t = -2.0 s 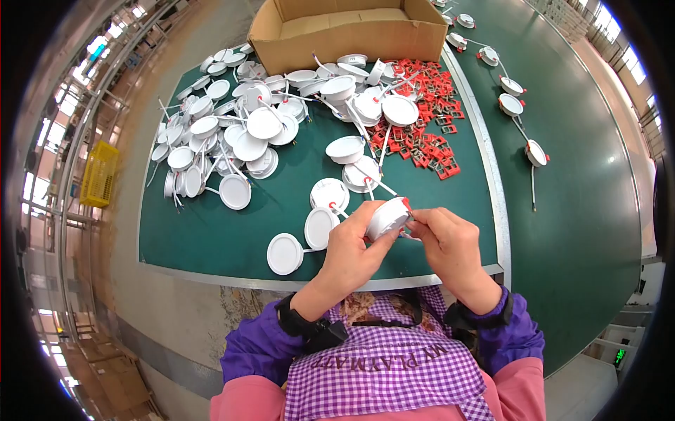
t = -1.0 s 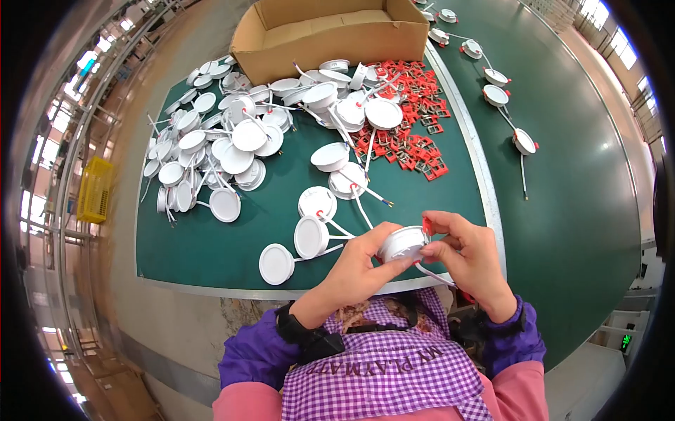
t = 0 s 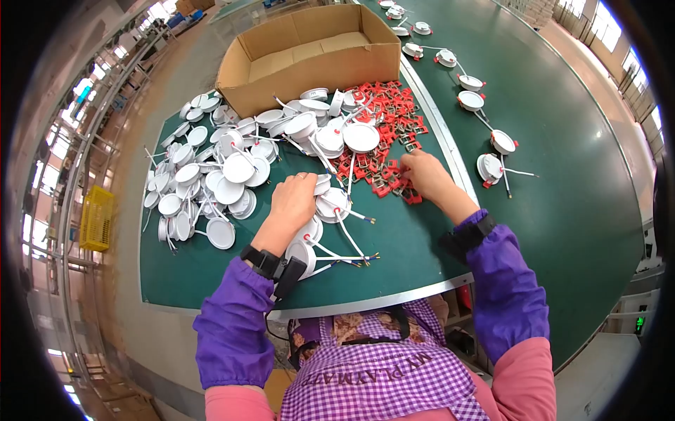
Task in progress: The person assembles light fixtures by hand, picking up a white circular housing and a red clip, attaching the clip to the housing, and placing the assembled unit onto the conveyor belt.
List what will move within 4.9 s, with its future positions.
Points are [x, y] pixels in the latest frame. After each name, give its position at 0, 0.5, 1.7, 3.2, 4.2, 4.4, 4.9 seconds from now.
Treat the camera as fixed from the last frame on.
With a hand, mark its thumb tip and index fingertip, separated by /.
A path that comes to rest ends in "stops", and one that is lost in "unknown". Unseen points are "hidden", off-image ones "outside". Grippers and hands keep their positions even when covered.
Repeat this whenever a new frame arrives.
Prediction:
white round light housing: [319, 184] [320, 208] [363, 244] [378, 256] [362, 252] [368, 250] [367, 248]
red spring clip: hidden [404, 197] [392, 224] [394, 249] hidden hidden hidden
red spring clip: hidden hidden [449, 217] [449, 217] [441, 212] [403, 224] [387, 236]
left hand: [306, 193]/[312, 182] [324, 223]/[319, 198] [368, 257]/[363, 236] [375, 276]/[374, 254] [363, 258]/[366, 238] [378, 262]/[375, 240] [382, 261]/[379, 239]
right hand: [406, 172]/[404, 168] [405, 200]/[403, 199] [396, 233]/[399, 226] [395, 268]/[395, 241] [442, 218]/[442, 212] [408, 228]/[409, 221] [397, 253]/[395, 244]

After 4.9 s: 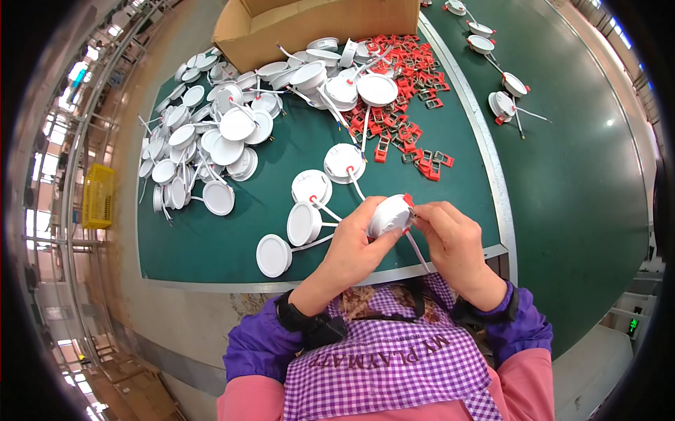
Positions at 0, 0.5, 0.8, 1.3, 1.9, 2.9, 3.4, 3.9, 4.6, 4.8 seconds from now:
white round light housing: [390, 217] [399, 228] [422, 229] [541, 122] stops
white round light housing: [304, 223] [304, 223] [304, 223] [304, 223] [275, 239] [373, 214] [383, 213] [382, 211] [379, 234] [382, 240]
red spring clip: [409, 202] [427, 215] [442, 211] hidden hidden hidden hidden hidden hidden hidden
red spring clip: hidden hidden hidden hidden hidden [454, 159] [418, 187] [406, 200] [406, 220] [407, 224]
left hand: [400, 230]/[397, 206] [405, 248]/[409, 222] [425, 260]/[432, 219] [313, 243]/[320, 203] [291, 233]/[293, 197] [366, 218]/[368, 190] [385, 221]/[381, 188] [388, 224]/[382, 188] [384, 244]/[385, 210] [387, 249]/[387, 215]
right hand: [417, 222]/[417, 212] [428, 236]/[430, 203] [448, 227]/[445, 201] [466, 163]/[454, 153] [445, 160]/[445, 153] [458, 169]/[457, 159] [430, 198]/[427, 191] [416, 219]/[415, 208] [403, 242]/[409, 206] [405, 245]/[408, 213]

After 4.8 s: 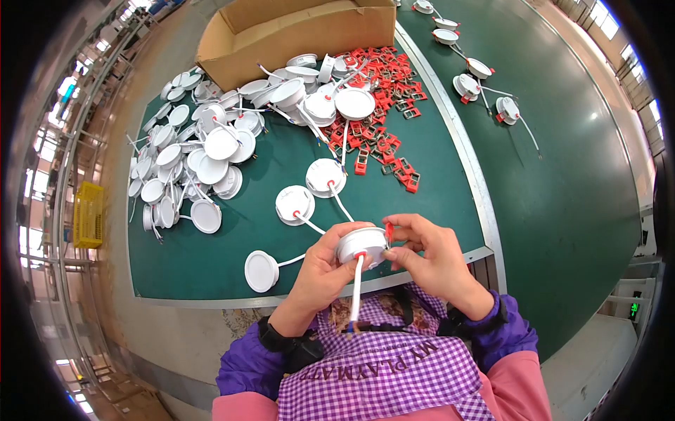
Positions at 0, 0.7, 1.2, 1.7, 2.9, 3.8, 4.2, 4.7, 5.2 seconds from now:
white round light housing: [362, 247] [343, 236] [356, 240] [353, 249] [487, 166] [484, 149] stops
white round light housing: [260, 270] [260, 270] [260, 270] [260, 270] [260, 270] [288, 248] [320, 225] [322, 217] [327, 234]
red spring clip: [388, 232] [370, 248] hidden hidden hidden hidden hidden hidden hidden
red spring clip: [412, 183] [416, 187] [388, 215] [381, 227] hidden hidden hidden hidden hidden
red spring clip: hidden hidden hidden hidden hidden hidden [339, 214] [341, 204] [351, 221]
left hand: [369, 258]/[368, 224] [344, 242]/[344, 217] [371, 248]/[365, 225] [379, 252]/[375, 232] [302, 260]/[293, 232] [259, 240]/[287, 228] [318, 228]/[313, 205] [330, 229]/[320, 207] [331, 243]/[325, 224]
right hand: [387, 253]/[389, 221] [414, 192]/[425, 181] [397, 220]/[399, 214] [394, 245]/[394, 237] [507, 162]/[509, 142] [367, 193]/[373, 188] [349, 229]/[348, 216] [347, 224]/[348, 215] [353, 236]/[352, 211]

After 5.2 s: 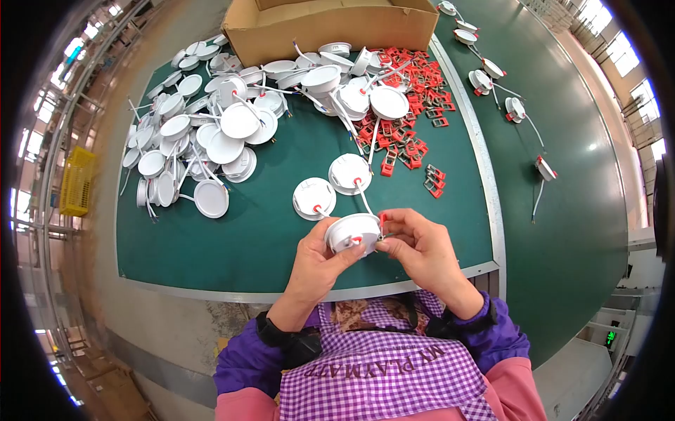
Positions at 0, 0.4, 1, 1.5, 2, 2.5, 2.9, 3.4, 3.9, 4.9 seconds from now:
white round light housing: [353, 234] [346, 231] [341, 250] [363, 262] [363, 264] [359, 268] [378, 278] [529, 186] [525, 174] [525, 174]
white round light housing: [314, 198] [314, 198] [314, 198] [314, 198] [314, 198] [314, 198] [314, 198] [314, 198] [294, 220] [365, 228]
red spring clip: [382, 223] [375, 218] [361, 269] hidden hidden hidden hidden hidden hidden hidden
red spring clip: hidden hidden hidden [404, 218] [391, 232] [396, 236] [411, 245] hidden hidden hidden
red spring clip: hidden hidden hidden hidden [439, 215] [439, 215] [439, 215] [439, 215] [424, 215] [384, 216]
left hand: [362, 244]/[354, 223] [360, 240]/[355, 217] [356, 246]/[359, 225] [383, 260]/[383, 241] [392, 257]/[390, 240] [392, 265]/[389, 244] [400, 279]/[401, 251] [307, 216]/[301, 173] [307, 242]/[280, 201] [367, 241]/[364, 219]
right hand: [383, 238]/[383, 213] [420, 188]/[429, 179] [425, 199]/[431, 197] [418, 217]/[417, 214] [406, 251]/[400, 239] [405, 257]/[406, 237] [415, 268]/[415, 237] [536, 183]/[540, 169] [430, 209]/[439, 206] [396, 238]/[394, 223]

